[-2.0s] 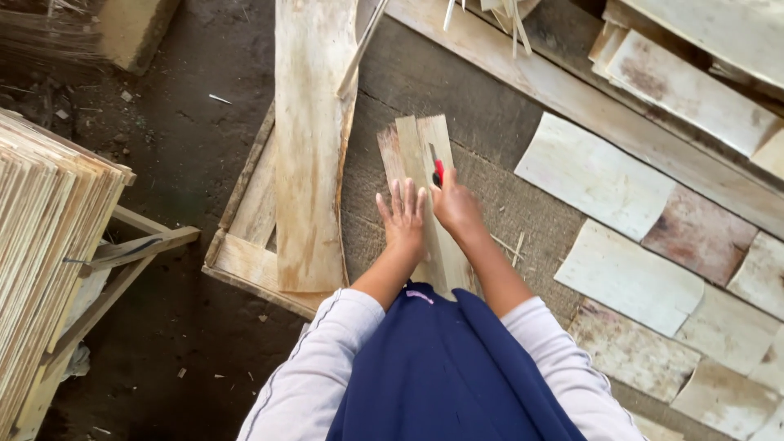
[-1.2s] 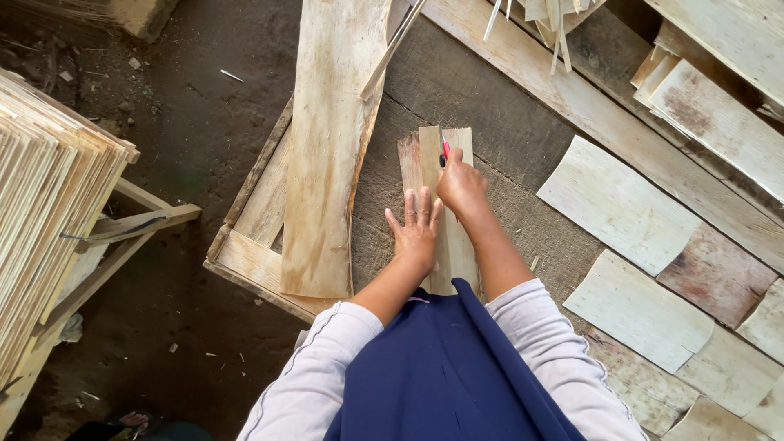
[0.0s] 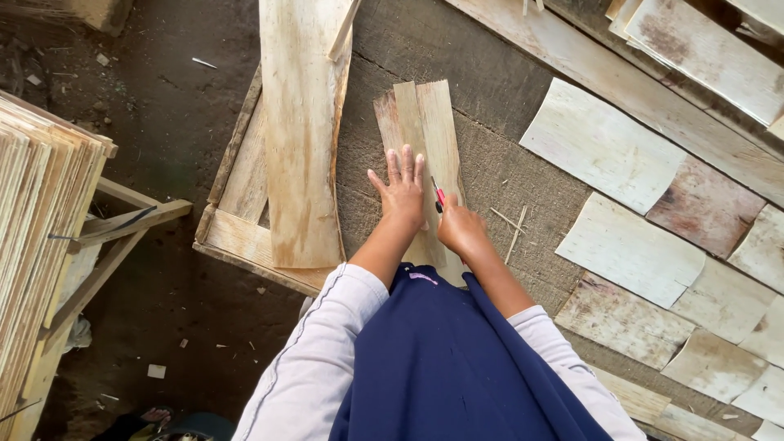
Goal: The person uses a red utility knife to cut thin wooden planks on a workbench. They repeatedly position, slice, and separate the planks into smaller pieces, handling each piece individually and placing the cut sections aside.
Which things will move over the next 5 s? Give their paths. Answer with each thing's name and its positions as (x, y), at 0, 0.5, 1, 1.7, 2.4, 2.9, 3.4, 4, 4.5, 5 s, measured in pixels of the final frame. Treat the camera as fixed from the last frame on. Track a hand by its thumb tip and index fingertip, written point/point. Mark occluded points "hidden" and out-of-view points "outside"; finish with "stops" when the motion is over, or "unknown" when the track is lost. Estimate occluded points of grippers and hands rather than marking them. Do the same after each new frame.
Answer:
red utility knife: (440, 198) (447, 242) (445, 234) (444, 212) (446, 213) (449, 223) (447, 226) (448, 227) (449, 235) (450, 238)
narrow wooden guide strip: (420, 172) (420, 174) (416, 153) (415, 132) (418, 133) (429, 215) (428, 193) stops
thin veneer plank with pinkish end and chipped edge: (426, 165) (426, 165) (424, 161) (424, 148) (428, 158) stops
left hand: (420, 230)/(420, 159) (423, 232)/(419, 160) (423, 229)/(422, 180) (422, 232)/(428, 188) (409, 223)/(423, 185) (411, 232)/(425, 185) (424, 243)/(427, 189) stops
right hand: (441, 218)/(449, 211) (451, 263)/(456, 258) (443, 253)/(450, 248) (441, 231)/(452, 223) (434, 236)/(428, 222) (433, 263)/(431, 252) (447, 248)/(454, 226) (453, 231)/(451, 224) (478, 247)/(473, 241) (441, 242)/(449, 235)

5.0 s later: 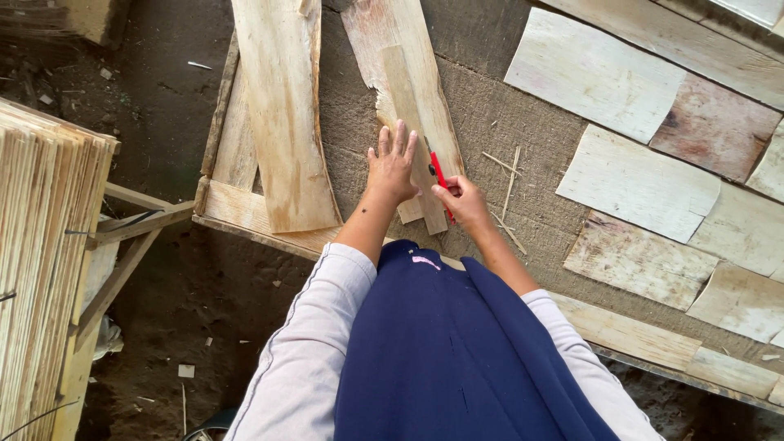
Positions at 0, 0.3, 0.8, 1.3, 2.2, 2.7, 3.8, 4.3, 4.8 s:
red utility knife: (439, 178) (439, 171) (434, 169) (442, 186) (442, 186) (442, 186) (442, 186) (438, 179) (432, 163)
right hand: (433, 188)/(442, 183) (435, 193)/(442, 181) (432, 185)/(439, 163) (422, 158)/(419, 125) (428, 158)/(419, 126) (429, 159)/(418, 125) (472, 180)/(471, 172) (435, 187)/(446, 179) (428, 177)/(438, 163)

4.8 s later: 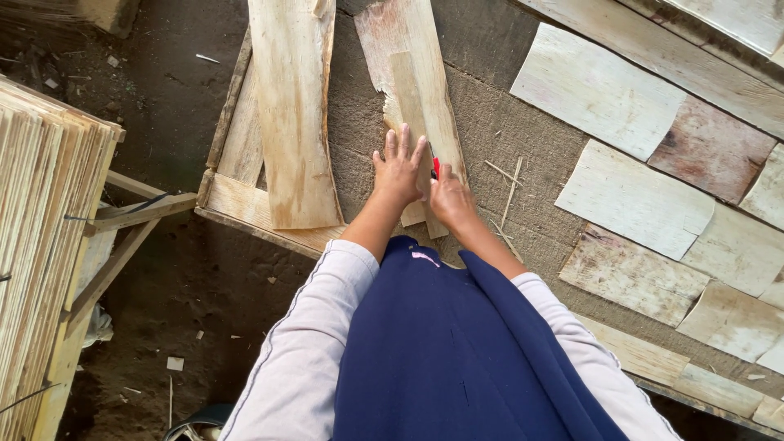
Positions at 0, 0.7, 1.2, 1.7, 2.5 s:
red utility knife: (436, 169) (435, 164) (443, 199) (449, 227) (459, 159)
right hand: (429, 182)/(440, 169) (440, 184)/(443, 177) (449, 217)/(450, 210) (457, 244)/(458, 238) (446, 175)/(460, 167)

